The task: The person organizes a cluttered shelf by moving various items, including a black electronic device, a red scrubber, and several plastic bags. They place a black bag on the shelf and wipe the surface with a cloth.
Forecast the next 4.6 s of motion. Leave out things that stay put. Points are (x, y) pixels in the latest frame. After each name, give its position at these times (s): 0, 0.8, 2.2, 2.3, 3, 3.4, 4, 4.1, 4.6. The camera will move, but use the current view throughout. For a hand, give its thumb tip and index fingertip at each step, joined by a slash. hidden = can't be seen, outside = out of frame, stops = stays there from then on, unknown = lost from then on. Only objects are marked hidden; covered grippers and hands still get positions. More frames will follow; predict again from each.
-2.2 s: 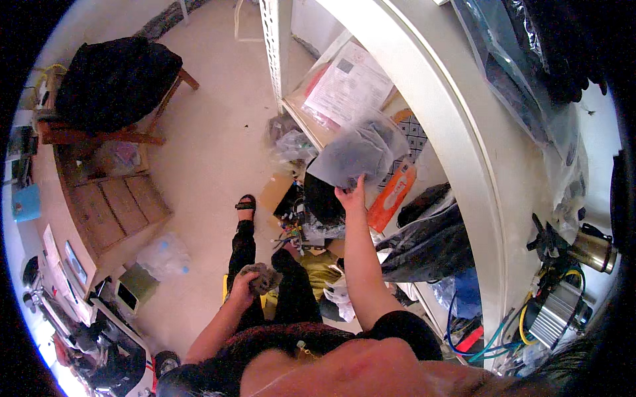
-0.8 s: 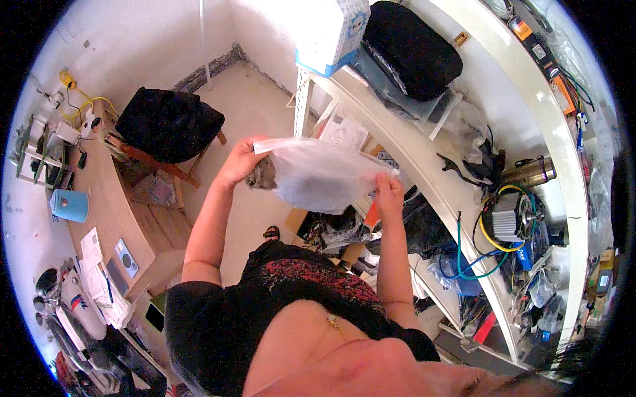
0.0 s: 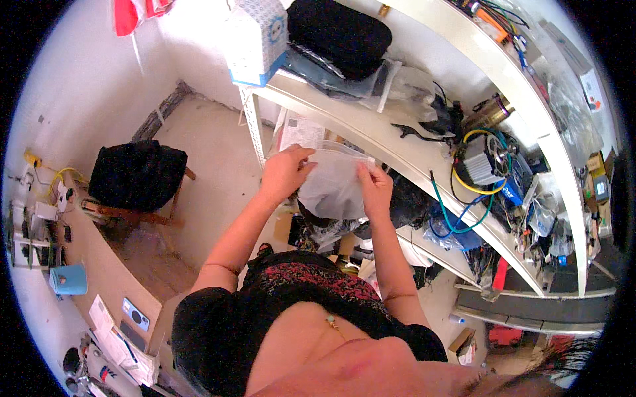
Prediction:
translucent zip bag with black contents: (335, 183) (307, 246) (304, 195) (296, 203) (343, 220) (351, 209) (344, 163) (355, 164) (447, 184)
gray-brown wiping cloth: hidden (306, 238) (334, 239) (332, 241) (277, 225) (276, 218) (342, 204) (349, 202) (349, 242)
left hand: (312, 167)/(309, 147) (339, 222)/(337, 217) (346, 213)/(349, 203) (344, 217)/(347, 209) (292, 198)/(292, 192) (316, 201)/(307, 192) (362, 173)/(360, 185) (365, 175)/(364, 183) (489, 127)/(484, 130)
right hand: (360, 166)/(358, 167) (341, 224)/(339, 223) (353, 209)/(348, 211) (352, 212)/(349, 216) (405, 207)/(395, 207) (392, 178)/(385, 183) (339, 211)/(359, 183) (349, 212)/(361, 188) (365, 238)/(361, 222)

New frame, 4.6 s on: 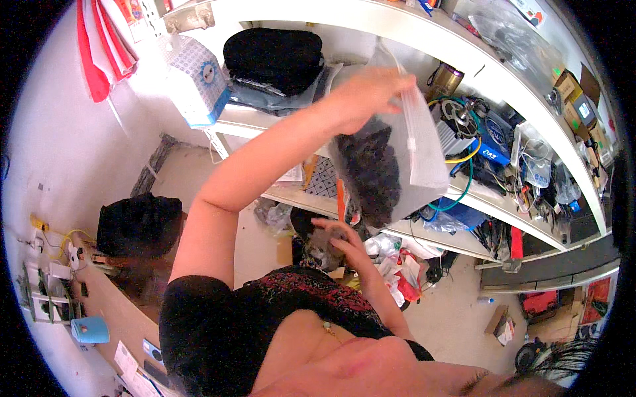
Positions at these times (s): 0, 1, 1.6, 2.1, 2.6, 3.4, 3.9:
translucent zip bag with black contents: (386, 159) (324, 146) (342, 102) (337, 108) (336, 111) (339, 116) (328, 119)
gray-brown wiping cloth: (323, 245) (359, 220) (405, 158) (306, 115) (332, 122) (298, 102) (372, 91)
left hand: (405, 84)/(408, 91) (324, 120)/(313, 125) (280, 92)/(281, 104) (282, 105)/(284, 114) (281, 105)/(282, 115) (285, 117)/(280, 126) (286, 105)/(286, 112)
right hand: (337, 238)/(331, 223) (363, 212)/(358, 204) (406, 142)/(412, 141) (323, 125)/(316, 114) (338, 135)/(334, 124) (315, 113)/(309, 105) (378, 99)/(377, 86)

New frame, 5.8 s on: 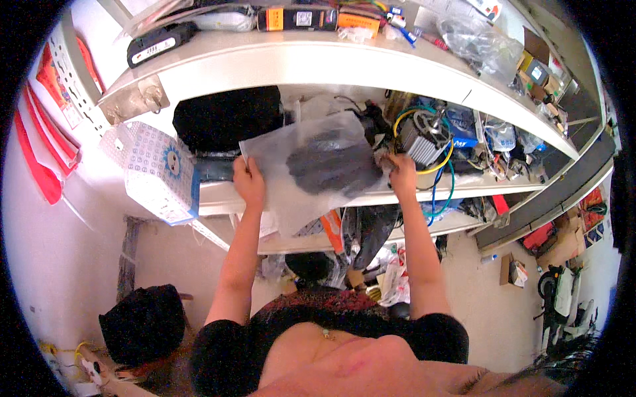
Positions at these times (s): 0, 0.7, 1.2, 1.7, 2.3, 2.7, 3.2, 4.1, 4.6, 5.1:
translucent zip bag with black contents: (316, 167) (344, 129) (315, 160) (312, 159) (303, 161) (309, 163) (306, 163) (305, 166) stops
gray-brown wiping cloth: (386, 163) (366, 242) (374, 222) (375, 142) (349, 122) (341, 152) (264, 185) (260, 190) (290, 196) (289, 167)
left hand: (252, 159)/(250, 159) (341, 119)/(338, 108) (332, 204)/(329, 180) (326, 190)/(317, 163) (326, 188)/(316, 164) (260, 168)/(250, 162) (253, 170)/(254, 175) stops
right hand: (398, 168)/(391, 156) (376, 250)/(368, 238) (383, 235)/(379, 217) (370, 154)/(367, 145) (360, 135)/(353, 122) (351, 158)/(345, 139) (274, 162)/(263, 157) (276, 205)/(270, 198) (310, 191)/(302, 185) (307, 156)/(302, 149)

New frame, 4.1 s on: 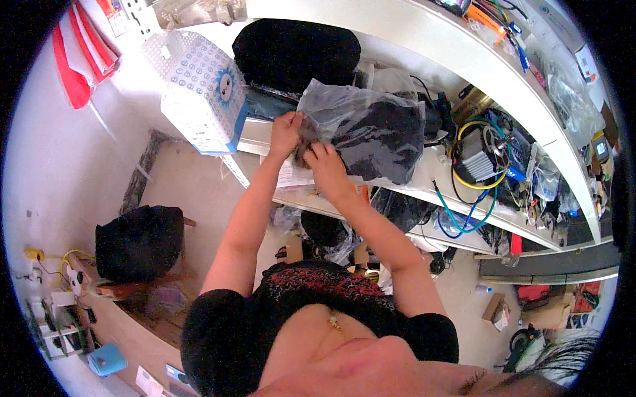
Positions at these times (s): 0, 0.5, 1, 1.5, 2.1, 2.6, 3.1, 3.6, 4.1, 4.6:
translucent zip bag with black contents: (363, 134) (360, 132) (359, 137) (364, 137) (356, 220) (396, 219) (402, 198) stops
gray-brown wiping cloth: (306, 142) (335, 157) (343, 128) (423, 134) (364, 228) (413, 236) (405, 217) (411, 222) (403, 212) (411, 187)
black item in crinkled plastic wrap: (402, 210) (402, 210) (402, 210) (402, 210) (402, 210) (402, 210) (402, 210) (367, 217) (373, 205) (390, 199)
left hand: (300, 113)/(305, 120) (298, 114)/(299, 122) (301, 116)/(300, 123) (312, 122)/(310, 121) (336, 219)/(340, 207) (388, 193)/(390, 184) (305, 251)/(303, 234) (263, 289)/(253, 280) (286, 317)/(278, 314) (312, 309)/(306, 306)
right hand: (318, 163)/(314, 154) (358, 160)/(351, 150) (365, 123)/(363, 114) (416, 137)/(428, 132) (356, 236)/(358, 222) (408, 234)/(410, 229) (409, 209)/(409, 206) (403, 224)/(422, 220) (396, 212)/(414, 197) (411, 193)/(416, 177)

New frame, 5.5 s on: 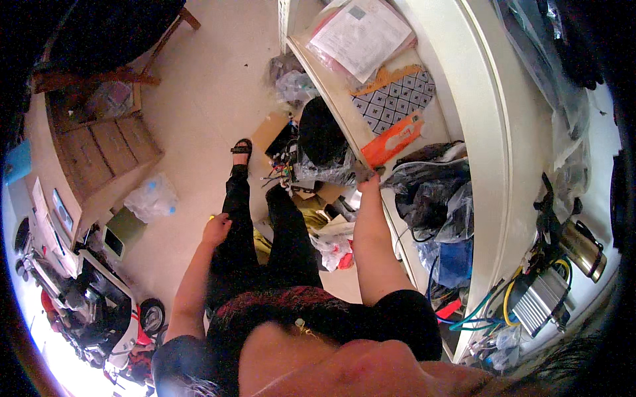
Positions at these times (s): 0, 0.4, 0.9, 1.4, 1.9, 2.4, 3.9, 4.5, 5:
gray-brown wiping cloth: (363, 172) (356, 170) (357, 165) (291, 237) (283, 172) (368, 145) (405, 223) (515, 310) (523, 203)
orange and white flat package: (393, 140) (393, 140) (396, 139) (311, 183) (322, 213) (253, 254) (347, 301) (487, 247) (488, 262)
left hand: (230, 222)/(227, 214) (248, 210)/(245, 202) (243, 215)/(241, 208) (302, 169)/(313, 173) (298, 184)/(306, 154) (249, 202)/(266, 158) unknown
right hand: (374, 165)/(368, 160) (370, 161)/(365, 156) (370, 163)/(366, 159) (307, 222)/(293, 217) (307, 199)/(320, 174) (408, 112)/(375, 87) (419, 234)/(450, 213) (489, 318)/(536, 316) (519, 212)/(530, 210)

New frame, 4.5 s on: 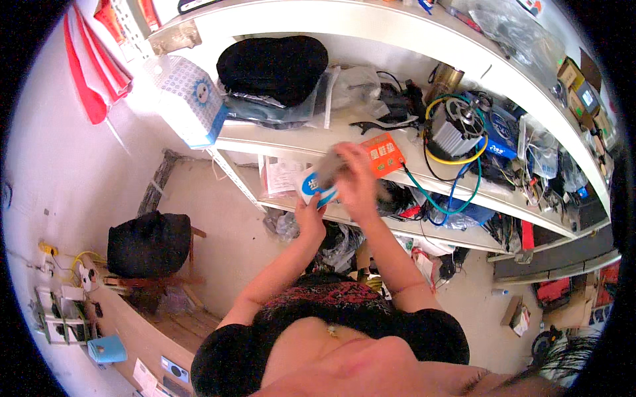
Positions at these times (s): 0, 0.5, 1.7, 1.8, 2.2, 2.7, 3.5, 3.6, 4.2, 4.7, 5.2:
gray-brown wiping cloth: (331, 167) (368, 139) (377, 134) (339, 152) (330, 169) (357, 149) (386, 226) (378, 242) (391, 268) (355, 222) (354, 215)
orange and white flat package: (350, 171) (337, 174) (352, 174) (354, 172) (359, 173) (346, 186) (321, 223) (309, 240) (401, 198) (412, 197) (412, 197)
left hand: (315, 193)/(308, 188) (312, 193)/(305, 186) (313, 195)/(326, 186) (313, 196)/(321, 181) (318, 200)/(320, 196) (310, 204)/(311, 207) (277, 228)/(278, 228) (280, 241)/(281, 240) (392, 224)/(387, 218) (318, 292)/(320, 293) (332, 297)/(335, 298)
right hand: (343, 178)/(342, 155) (373, 142)/(375, 135) (393, 143)/(391, 132) (358, 156)/(353, 145) (350, 166)/(345, 159) (371, 155)/(369, 145) (387, 228)/(384, 221) (387, 243)/(385, 237) (394, 266)/(391, 262) (354, 223)/(353, 226) (353, 207)/(363, 207)

